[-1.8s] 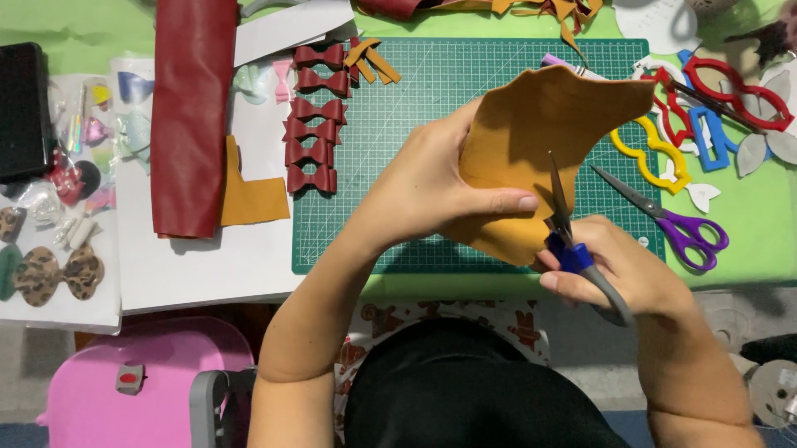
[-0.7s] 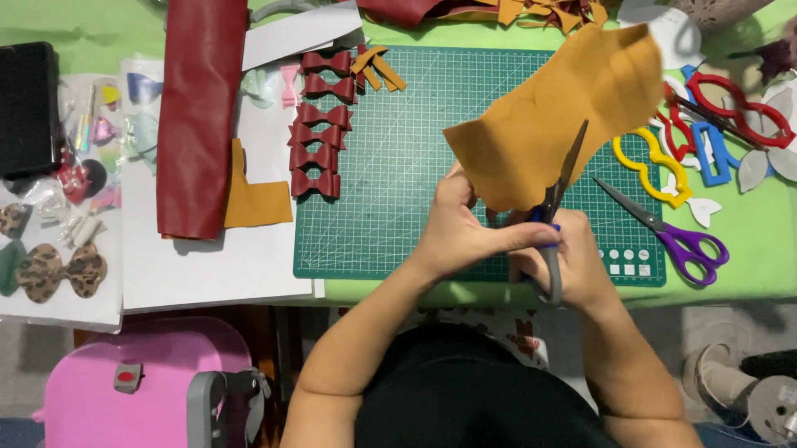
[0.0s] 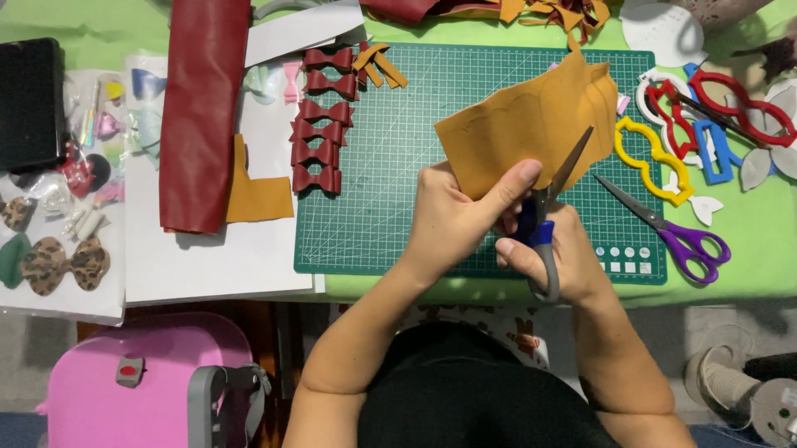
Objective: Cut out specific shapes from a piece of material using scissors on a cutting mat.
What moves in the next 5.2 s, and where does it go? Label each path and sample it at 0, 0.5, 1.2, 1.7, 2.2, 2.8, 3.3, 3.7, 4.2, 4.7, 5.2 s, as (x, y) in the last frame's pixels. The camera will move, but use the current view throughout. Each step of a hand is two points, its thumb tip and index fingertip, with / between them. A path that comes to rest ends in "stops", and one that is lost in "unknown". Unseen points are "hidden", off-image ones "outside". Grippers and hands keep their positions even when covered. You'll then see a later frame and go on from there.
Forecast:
grey and blue scissors: (543, 219) (543, 224) (549, 234) (549, 233) (549, 233) (546, 237) (547, 231) (548, 231) (550, 225) (549, 226) (545, 220)
mustard leather piece with scalloped edge: (529, 131) (523, 138) (522, 147) (528, 149) (528, 152) (527, 162) (531, 164) (529, 167) (529, 175) (526, 179) (527, 171)
left hand: (534, 163)/(517, 204) (528, 166)/(515, 212) (525, 184)/(511, 206) (528, 171)/(514, 189) (523, 177)/(508, 195) (528, 159)/(518, 166) (527, 168)/(520, 168) (523, 171)/(519, 166) (532, 169)/(529, 166) (532, 171)/(528, 170) (530, 170)/(524, 154)
right hand: (493, 250)/(505, 247) (501, 252)/(518, 256) (506, 258)/(523, 268) (501, 257)/(519, 256) (500, 256)/(523, 262) (503, 260)/(524, 266) (506, 256)/(525, 257) (503, 259)/(525, 265) (511, 255)/(528, 255) (508, 251)/(530, 264) (502, 240)/(521, 259)

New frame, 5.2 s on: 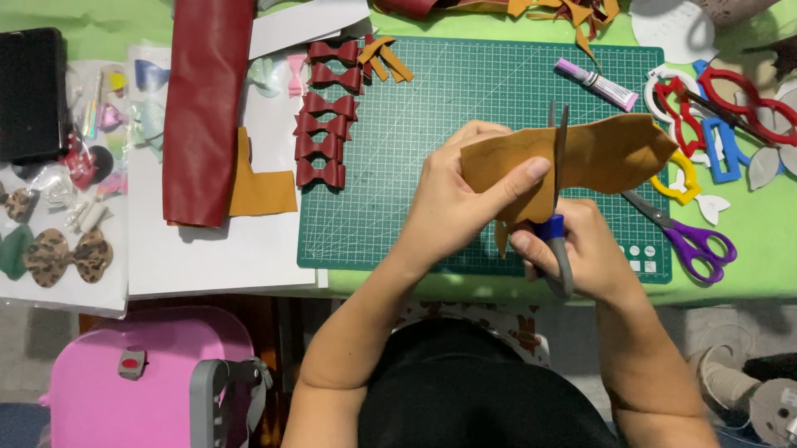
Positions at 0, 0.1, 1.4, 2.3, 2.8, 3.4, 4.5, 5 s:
grey and blue scissors: (552, 218) (550, 215) (549, 207) (560, 217) (569, 219) (546, 208) (562, 220) (563, 220)
mustard leather piece with scalloped edge: (536, 168) (533, 168) (521, 168) (521, 174) (529, 165) (510, 140) (518, 148) (520, 145)
left hand: (539, 166)/(532, 151) (536, 166)/(529, 152) (548, 161)/(538, 166) (548, 172)/(549, 170) (528, 161)/(522, 172) (556, 154)/(538, 144) (541, 165)/(525, 199) (540, 176)/(514, 199)
right hand: (508, 237)/(527, 257) (506, 235)/(523, 255) (503, 240)/(495, 218) (518, 244)/(525, 267) (522, 249)/(531, 264) (492, 227)/(504, 231) (512, 254)/(516, 241) (516, 250)/(521, 245)

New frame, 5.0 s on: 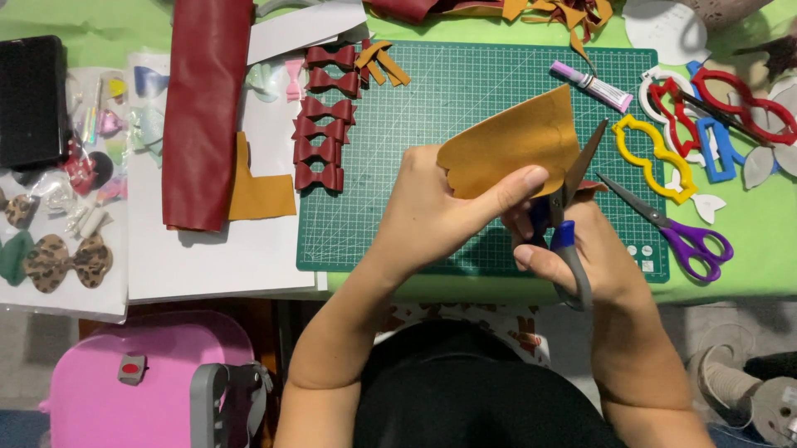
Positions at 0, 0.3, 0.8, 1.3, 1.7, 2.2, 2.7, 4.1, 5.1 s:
grey and blue scissors: (558, 220) (563, 227) (565, 221) (568, 232) (571, 241) (575, 244) (576, 245) (550, 214) (549, 218)
mustard leather piece with scalloped edge: (513, 147) (518, 147) (534, 140) (534, 146) (538, 150) (540, 155) (536, 153) (525, 164) (520, 166)
left hand: (533, 177)/(509, 199) (538, 180)/(508, 194) (549, 177)/(520, 196) (544, 185)/(519, 150) (544, 203)/(534, 112) (544, 211)/(537, 126) (554, 199)/(525, 180) (548, 172)/(537, 161) (542, 173)/(526, 186)
right hand: (512, 251)/(517, 245) (522, 256)/(536, 256) (526, 254)/(533, 252) (532, 261)/(552, 260) (541, 268)/(555, 265) (556, 276)/(570, 271) (550, 275)/(567, 272) (500, 250)/(480, 217) (503, 242)/(492, 206)

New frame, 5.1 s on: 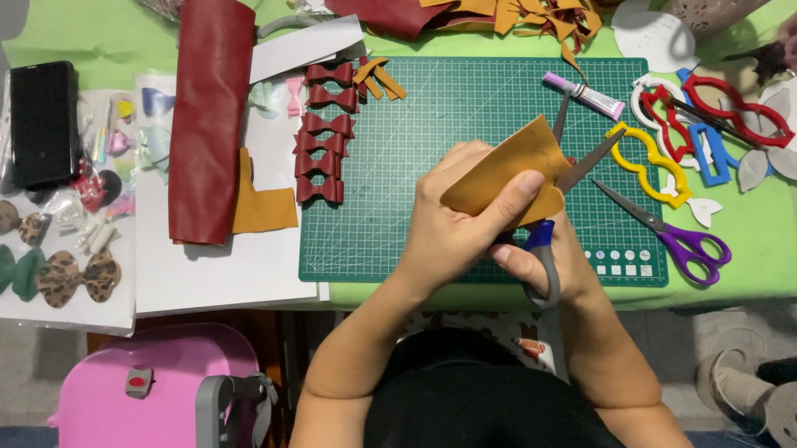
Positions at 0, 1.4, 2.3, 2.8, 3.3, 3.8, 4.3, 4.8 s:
grey and blue scissors: (543, 224) (556, 231) (569, 244) (578, 249) (569, 240) (545, 249) (543, 248) (554, 244)
mustard leather piece with scalloped edge: (511, 174) (515, 178) (515, 189) (514, 199) (528, 196) (523, 200) (519, 201) (513, 202)
left hand: (531, 181)/(517, 194) (534, 193)/(521, 200) (533, 208)/(481, 226) (534, 223)/(506, 230) (540, 191)/(533, 202) (532, 198)/(522, 201) (526, 198)/(522, 193) (523, 195)/(521, 207)
right hand: (499, 249)/(488, 214) (516, 262)/(529, 262) (541, 271)/(561, 270) (564, 286)/(573, 279) (527, 271)/(534, 267) (502, 264)/(486, 217) (498, 260)/(487, 234) (513, 268)/(520, 276)

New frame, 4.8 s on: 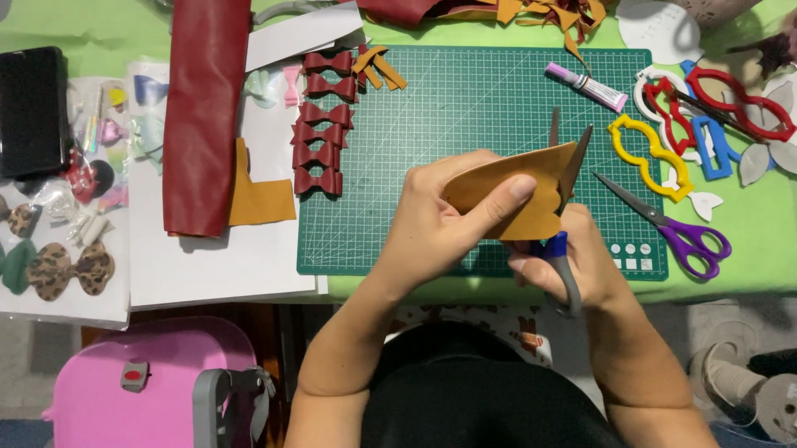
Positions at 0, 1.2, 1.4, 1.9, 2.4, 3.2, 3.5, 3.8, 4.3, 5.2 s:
grey and blue scissors: (555, 236) (565, 228) (570, 231) (583, 233) (586, 236) (561, 177) (557, 177) (554, 178) (554, 175) (554, 186)
mustard leather piece with scalloped edge: (517, 193) (515, 191) (515, 192) (514, 196) (519, 196) (527, 209) (523, 211) (522, 211) (523, 214) (514, 209)
left hand: (527, 186)/(524, 198) (534, 187)/(505, 214) (535, 190)/(502, 216) (538, 196)/(498, 224) (542, 184)/(542, 187) (534, 178)/(532, 185) (535, 175)/(536, 184) (532, 176)/(536, 185) (530, 173)/(533, 185) (533, 176)/(530, 192)
right hand: (515, 260)/(520, 269) (530, 259)/(557, 255) (537, 261)/(556, 255) (561, 266)/(575, 259) (571, 267)/(582, 261) (491, 245)/(490, 219) (487, 239)/(486, 216) (505, 256)/(502, 239) (494, 241)/(491, 221) (499, 249)/(499, 254)

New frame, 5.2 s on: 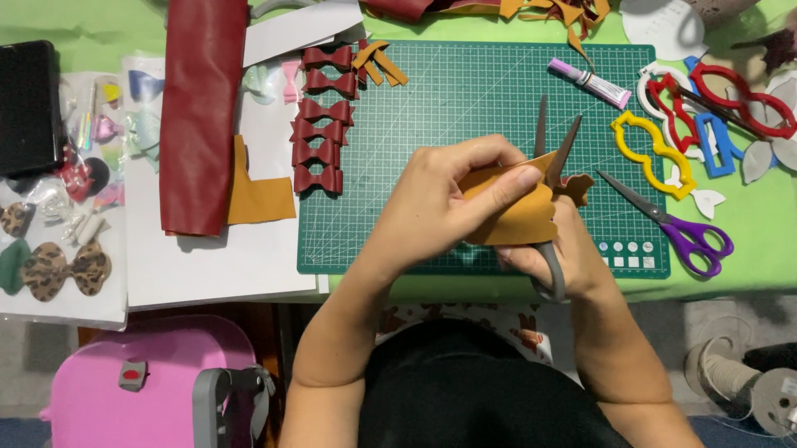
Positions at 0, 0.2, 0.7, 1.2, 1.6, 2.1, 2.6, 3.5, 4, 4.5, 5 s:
grey and blue scissors: (553, 184) (552, 199) (555, 212) (554, 217) (556, 223) (556, 218) (562, 224) (576, 224) (603, 218) (595, 253) (607, 247)
mustard leather piece with scalloped edge: (513, 208) (513, 207) (511, 207) (507, 206) (503, 204) (504, 207) (497, 206) (488, 199) (475, 111) (470, 73) (470, 73)
mustard leather offcut: hidden hidden hidden hidden hidden hidden hidden (458, 185) (458, 185) (458, 185) (495, 139)
left hand: (532, 175)/(530, 191) (532, 175)/(528, 191) (540, 178)/(540, 180) (538, 176)/(539, 179) (536, 179)/(532, 181) (541, 181)/(536, 185) (539, 186)/(530, 184) (530, 195)/(520, 118) (489, 84)/(486, 62) (455, 196)/(460, 141) (496, 136)/(483, 137)
right hand: (498, 248)/(497, 252) (503, 247)/(509, 256) (505, 248)/(509, 240) (513, 249)/(521, 255) (522, 252)/(540, 255) (523, 251)/(532, 244) (531, 253)/(547, 245) (558, 258)/(582, 250) (562, 243)/(581, 246) (556, 273)/(569, 276) (553, 256)/(559, 256)

